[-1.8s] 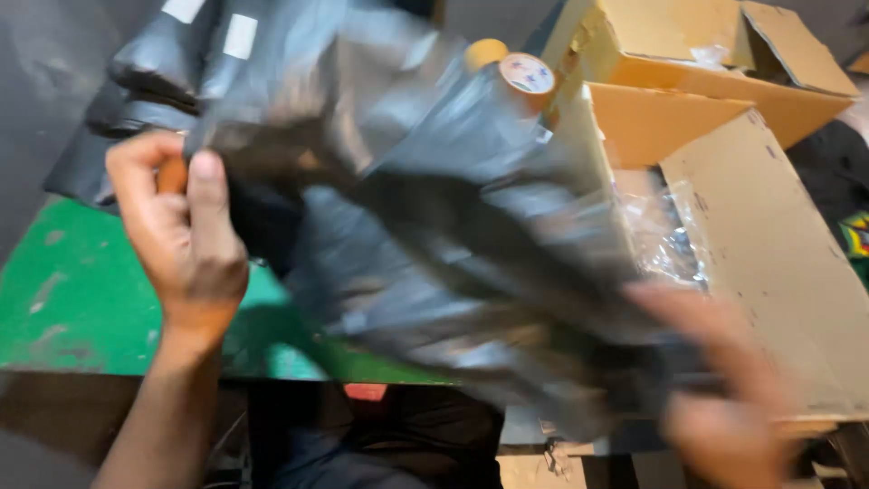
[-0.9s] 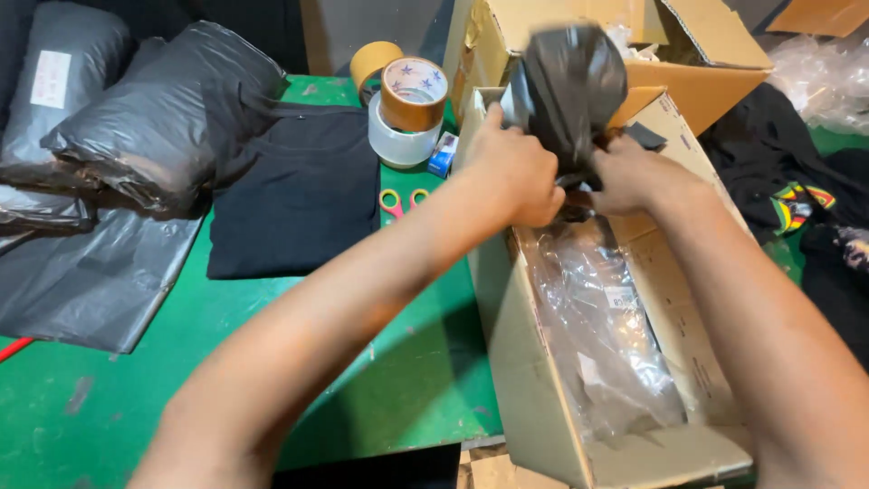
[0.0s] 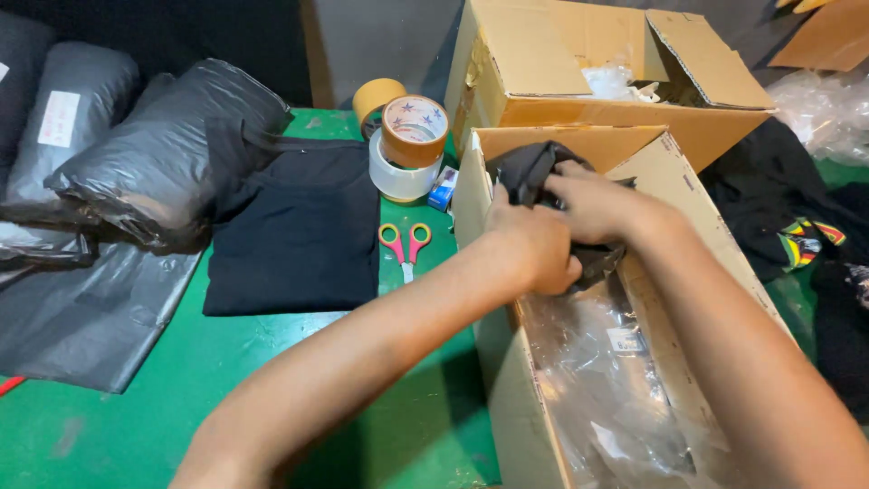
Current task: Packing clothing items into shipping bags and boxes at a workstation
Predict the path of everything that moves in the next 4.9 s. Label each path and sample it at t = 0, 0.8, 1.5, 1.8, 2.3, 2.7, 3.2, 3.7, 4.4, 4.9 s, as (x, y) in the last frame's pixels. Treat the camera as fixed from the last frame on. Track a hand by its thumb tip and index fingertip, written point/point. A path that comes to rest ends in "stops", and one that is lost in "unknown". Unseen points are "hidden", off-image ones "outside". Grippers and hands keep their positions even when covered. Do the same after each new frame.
crumpled black plastic bag: (550, 197) (558, 245) stops
folded black T-shirt: (295, 224) (295, 224) (294, 248) (274, 294) stops
open-top cardboard box: (618, 326) (618, 326) (618, 326) (618, 326) (618, 326) (604, 331) (509, 351) (467, 341) (524, 362) (620, 335)
bundle of printed hang tags on a string: hidden hidden hidden hidden hidden hidden (693, 221) (647, 208) (687, 184) hidden
left hand: (577, 262)/(551, 240) (278, 320)/(267, 265) (266, 364)/(288, 316) (221, 313)/(213, 282) (366, 372)/(379, 329) (562, 451)/(548, 417) (444, 406)/(419, 447) (349, 395)/(353, 348) (438, 442)/(453, 457) (578, 461)/(561, 434)
right hand: (542, 220)/(555, 212) (474, 441)/(441, 368) (320, 355)/(287, 311) (238, 418)/(247, 352) outside/(314, 457) outside (727, 311)/(717, 297) (625, 212)/(635, 211) (678, 182)/(682, 178) outside

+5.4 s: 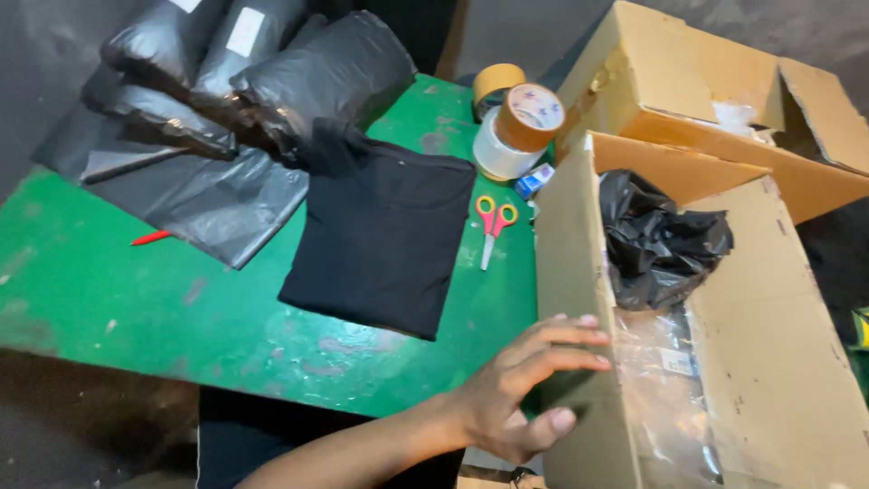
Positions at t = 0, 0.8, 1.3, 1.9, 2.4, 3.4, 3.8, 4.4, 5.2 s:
bundle of printed hang tags on a string: hidden (270, 295) (302, 237) (309, 245) (338, 267) (320, 271) stops
left hand: (563, 414)/(601, 369) (227, 276)/(267, 261) (227, 265)/(248, 260) (210, 282)/(232, 281) (290, 290)/(275, 242) (281, 301)/(286, 288) (282, 298)/(281, 283) (280, 287)/(271, 281) (229, 288)/(240, 287)
right hand: (721, 472)/(697, 476) (315, 313)/(332, 283) (361, 255)/(363, 241) (364, 257)/(359, 245) (373, 258)/(364, 244) (363, 261)/(358, 242) (367, 258)/(362, 240) (373, 256)/(373, 235) (370, 256)/(371, 239)

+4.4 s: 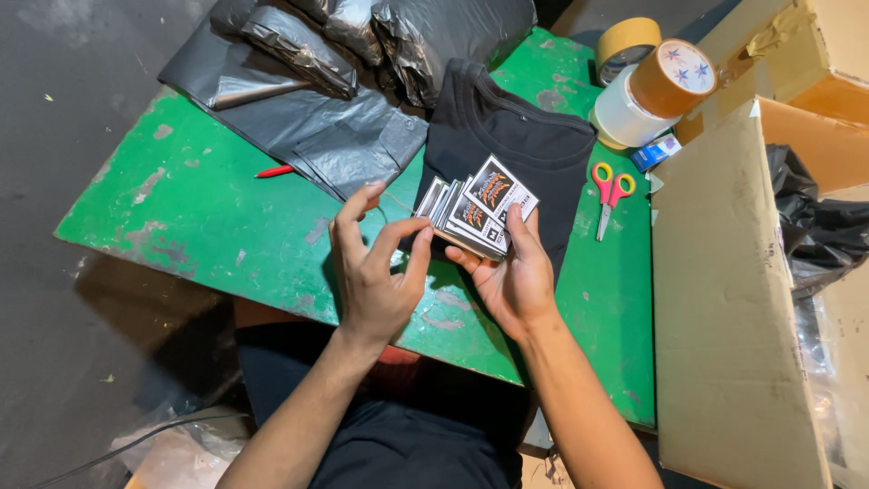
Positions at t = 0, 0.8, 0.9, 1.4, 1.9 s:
bundle of printed hang tags on a string: (478, 209) (479, 212) (479, 213) (441, 206) (345, 217)
left hand: (428, 228)/(424, 220) (384, 222)/(391, 223) (385, 224)/(392, 224) (356, 218)/(359, 211) (291, 227)/(283, 221)
right hand: (514, 207)/(510, 186) (507, 208)/(504, 191) (505, 209)/(501, 190) (464, 201)/(459, 181) (369, 209)/(372, 180)

